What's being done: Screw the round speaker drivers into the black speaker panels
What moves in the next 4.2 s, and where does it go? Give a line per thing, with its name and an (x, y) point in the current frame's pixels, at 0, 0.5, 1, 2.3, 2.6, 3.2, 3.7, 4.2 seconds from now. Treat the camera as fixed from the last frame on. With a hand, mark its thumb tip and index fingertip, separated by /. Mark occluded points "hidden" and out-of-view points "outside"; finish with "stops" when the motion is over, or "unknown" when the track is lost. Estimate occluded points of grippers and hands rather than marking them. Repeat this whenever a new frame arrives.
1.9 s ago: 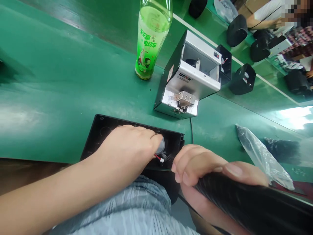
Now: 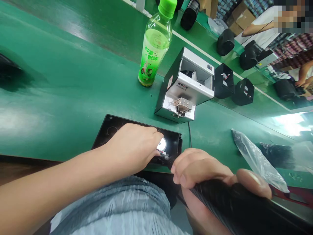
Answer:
black electric screwdriver: (247, 210) (236, 211) (249, 228) outside (237, 102) (207, 96) (211, 95) (209, 100)
left hand: (155, 148)/(158, 141) (153, 150)/(157, 142) (153, 150)/(156, 142) (154, 165)/(155, 157) (155, 164)/(156, 159) (153, 162)/(157, 157) stops
right hand: (172, 183)/(169, 169) (208, 188)/(185, 198) (198, 181)/(198, 157) unknown

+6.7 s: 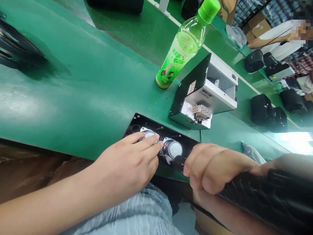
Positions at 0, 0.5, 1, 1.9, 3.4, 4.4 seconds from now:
left hand: (158, 161)/(156, 158) (163, 150)/(157, 157) (169, 142)/(168, 152) (170, 149)/(165, 156) (153, 146)/(151, 150) (154, 135)/(157, 141)

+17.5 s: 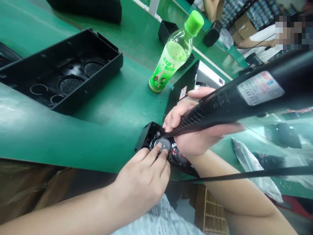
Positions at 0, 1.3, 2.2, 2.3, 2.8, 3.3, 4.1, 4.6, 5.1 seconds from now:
black electric screwdriver: (235, 98) outside outside outside (237, 145) (217, 154) (232, 200) (272, 154) (285, 138)
black speaker panel with two round drivers: (167, 149) (177, 152) (176, 153) (175, 153) (169, 150) (170, 150) (165, 146) (165, 162) outside
left hand: (164, 169)/(169, 160) (170, 169)/(177, 160) (169, 176)/(177, 163) (171, 179)/(177, 163) (176, 181)/(177, 165) (180, 182)/(182, 167) (176, 180)/(179, 173) (161, 176)/(155, 180) outside

